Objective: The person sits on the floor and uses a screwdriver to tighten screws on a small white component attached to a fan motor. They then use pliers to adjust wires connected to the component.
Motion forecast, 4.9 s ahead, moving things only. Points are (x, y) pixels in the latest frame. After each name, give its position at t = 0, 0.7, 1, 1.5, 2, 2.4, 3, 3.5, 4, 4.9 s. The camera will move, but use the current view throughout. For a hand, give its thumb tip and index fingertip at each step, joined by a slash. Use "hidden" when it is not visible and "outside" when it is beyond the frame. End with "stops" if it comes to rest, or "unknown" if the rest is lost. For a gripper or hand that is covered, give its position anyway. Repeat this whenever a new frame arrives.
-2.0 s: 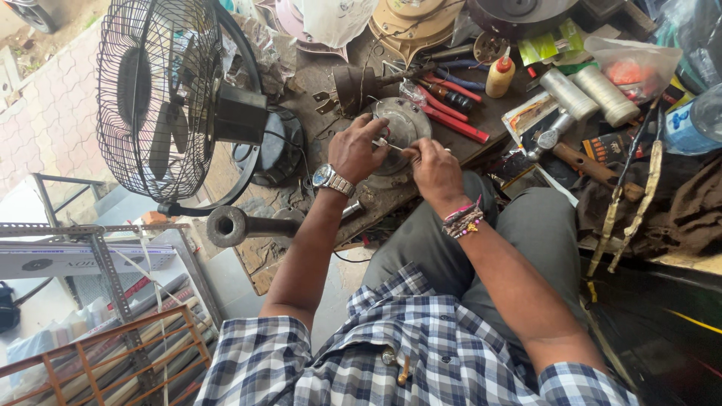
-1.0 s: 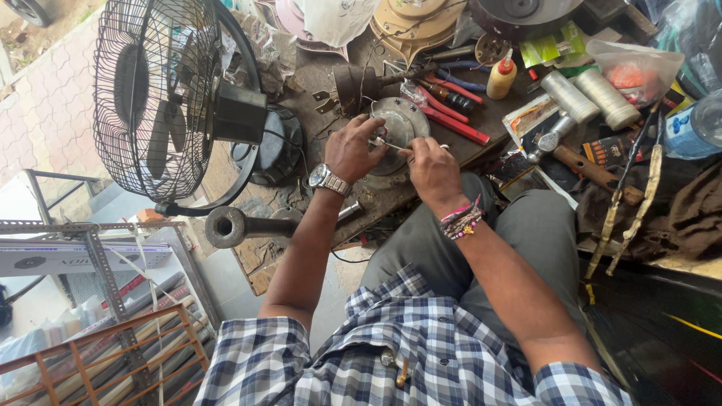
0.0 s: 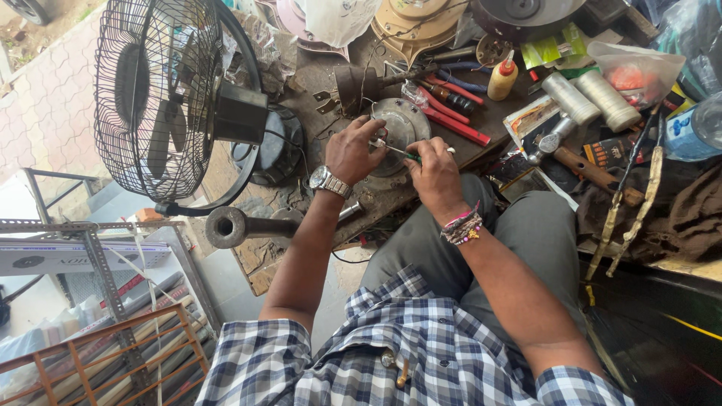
green-handled screwdriver: (408, 156) (408, 155) (407, 153) (405, 152) (405, 155) (406, 159) (400, 159) (439, 146) (426, 139) (425, 155)
left hand: (385, 149)/(383, 124) (387, 149)/(384, 122) (386, 149)/(383, 123) (386, 147)/(384, 124) (385, 149)/(384, 123) (385, 150)/(384, 126) (385, 150)/(386, 127) (386, 160)/(377, 103) (382, 160)/(389, 105) (395, 164)/(394, 155)
right hand: (406, 162)/(410, 148) (404, 161)/(412, 149) (406, 160)/(410, 149) (398, 151)/(405, 148) (400, 159)/(402, 149) (396, 161)/(403, 147) (398, 155)/(394, 155) (431, 146)/(434, 138) (408, 139)/(399, 116) (408, 159)/(402, 148)

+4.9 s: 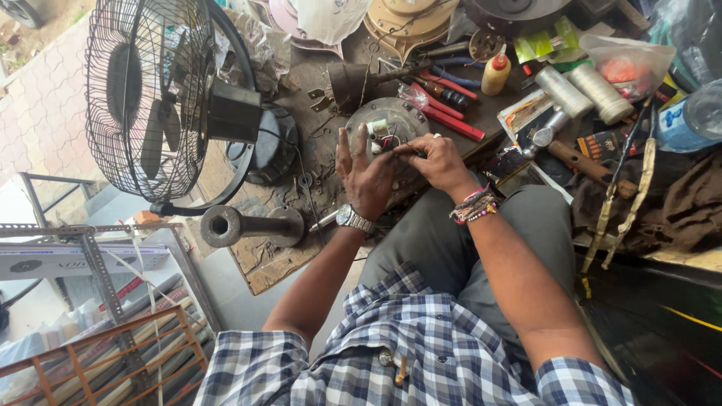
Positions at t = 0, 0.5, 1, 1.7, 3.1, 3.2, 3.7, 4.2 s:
green-handled screwdriver: (422, 153) (420, 152) (428, 143) (417, 140) (420, 151) (418, 156) (411, 162) (410, 162)
left hand: (392, 163)/(391, 154) (386, 161)/(386, 158) (387, 146)/(371, 124) (374, 152)/(369, 124) (392, 149)/(376, 110) stops
right hand: (404, 157)/(399, 147) (401, 160)/(398, 150) (401, 152)/(402, 145) (395, 144)/(400, 143) (417, 157)/(416, 142) (413, 162)/(415, 148) (413, 161)/(406, 162) (406, 164)/(408, 154)

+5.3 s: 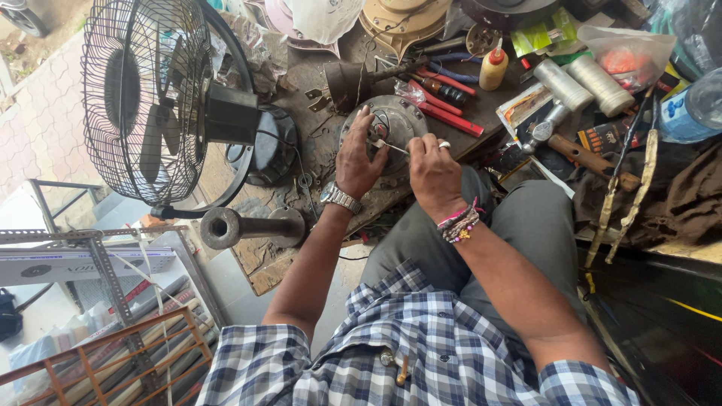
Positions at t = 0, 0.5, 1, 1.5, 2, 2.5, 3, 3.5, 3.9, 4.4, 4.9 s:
green-handled screwdriver: (407, 153) (408, 149) (418, 135) (425, 138) (424, 138) (425, 136) (424, 145) (426, 143) (421, 140) (420, 137) (413, 137)
left hand: (385, 148)/(371, 113) (385, 149)/(373, 112) (383, 155)/(383, 107) stops
right hand: (411, 148)/(415, 147) (420, 150)/(416, 147) (405, 145)/(393, 135) (400, 142)/(403, 131) (398, 135)/(400, 124) (401, 145)/(406, 146) (394, 168)/(395, 149) (400, 149)/(397, 134) (398, 143)/(397, 134) (394, 139)/(410, 140) (391, 137)/(410, 137)

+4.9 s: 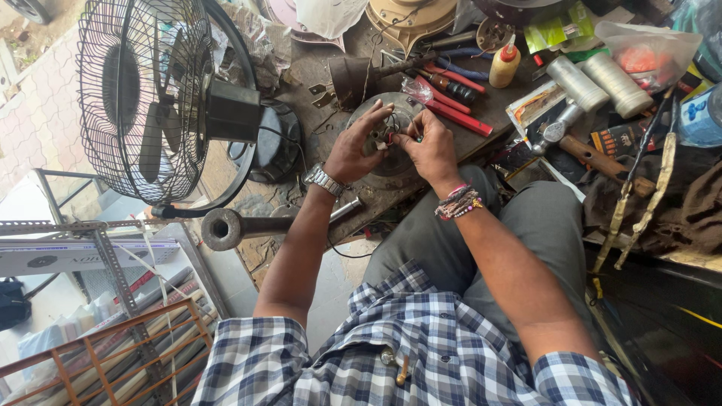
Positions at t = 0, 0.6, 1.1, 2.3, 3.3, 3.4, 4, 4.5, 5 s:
green-handled screwdriver: (417, 134) (416, 133) (416, 135) (411, 157) (412, 155) (411, 155) (413, 158) stops
left hand: (383, 151)/(390, 108) (384, 155)/(397, 116) (384, 158)/(403, 125) (387, 146)/(392, 116) stops
right hand: (395, 134)/(414, 134) (393, 136)/(414, 134) (393, 135)/(415, 127) (409, 161)/(408, 150) (409, 158)/(417, 152) (410, 151)/(414, 150) (405, 158)/(420, 151) (411, 154)/(412, 150) (405, 163)/(419, 151)

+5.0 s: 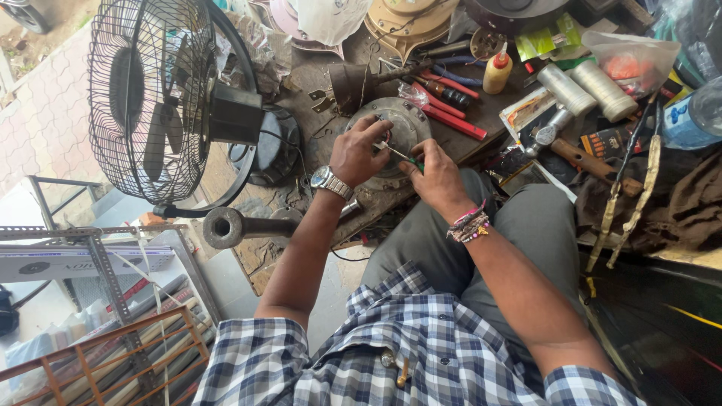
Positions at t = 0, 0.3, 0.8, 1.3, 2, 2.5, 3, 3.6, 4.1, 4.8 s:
green-handled screwdriver: (413, 161) (413, 160) (411, 162) (406, 159) (404, 159) (403, 157) (404, 156) (404, 156) (402, 161) (484, 132)
left hand: (386, 152)/(390, 123) (386, 153)/(390, 123) (386, 153)/(390, 124) (387, 152)/(390, 124) (386, 152)/(390, 123) (386, 152)/(390, 123) (386, 152)/(391, 123) (388, 152)/(393, 124) (386, 150)/(395, 124) (388, 152)/(365, 95)
right hand: (403, 165)/(418, 153) (408, 166)/(417, 155) (405, 166)/(413, 155) (403, 158)/(409, 155) (403, 165)/(404, 154) (404, 163)/(403, 152) (405, 164)/(403, 151) (404, 163)/(403, 154) (398, 155)/(398, 155) (474, 132)/(483, 126)

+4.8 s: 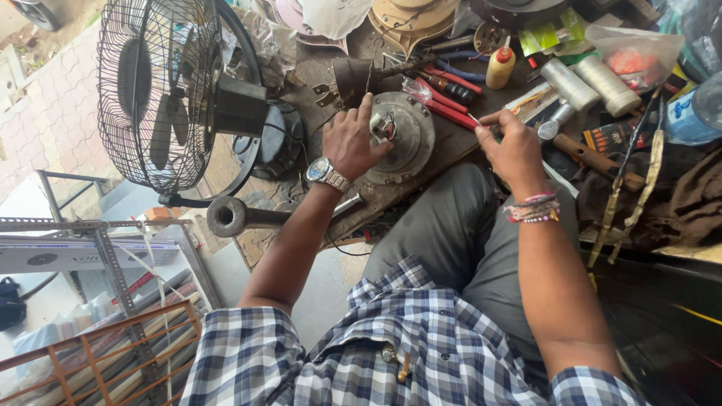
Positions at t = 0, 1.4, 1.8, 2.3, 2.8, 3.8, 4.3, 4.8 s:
green-handled screwdriver: (485, 129) (482, 133) (481, 129) (483, 128) (474, 132) (472, 135) (471, 135) (409, 146)
white capacitor with connector and wires: (381, 126) (381, 126) (381, 126) (381, 126) (390, 126) (391, 136) (391, 147) (386, 145)
left hand: (388, 148)/(366, 90) (380, 103)/(344, 105) (352, 116)/(349, 94) (365, 125)/(365, 105) (383, 129)/(381, 117) (385, 135)/(384, 127) (383, 133)/(382, 126) (372, 122)/(370, 125)
right hand: (475, 129)/(483, 123) (467, 131)/(476, 123) (465, 129)/(473, 118) (471, 126)/(477, 123) (464, 133)/(469, 129) (461, 135)/(466, 129) (459, 135)/(463, 130) (385, 153)/(401, 134)

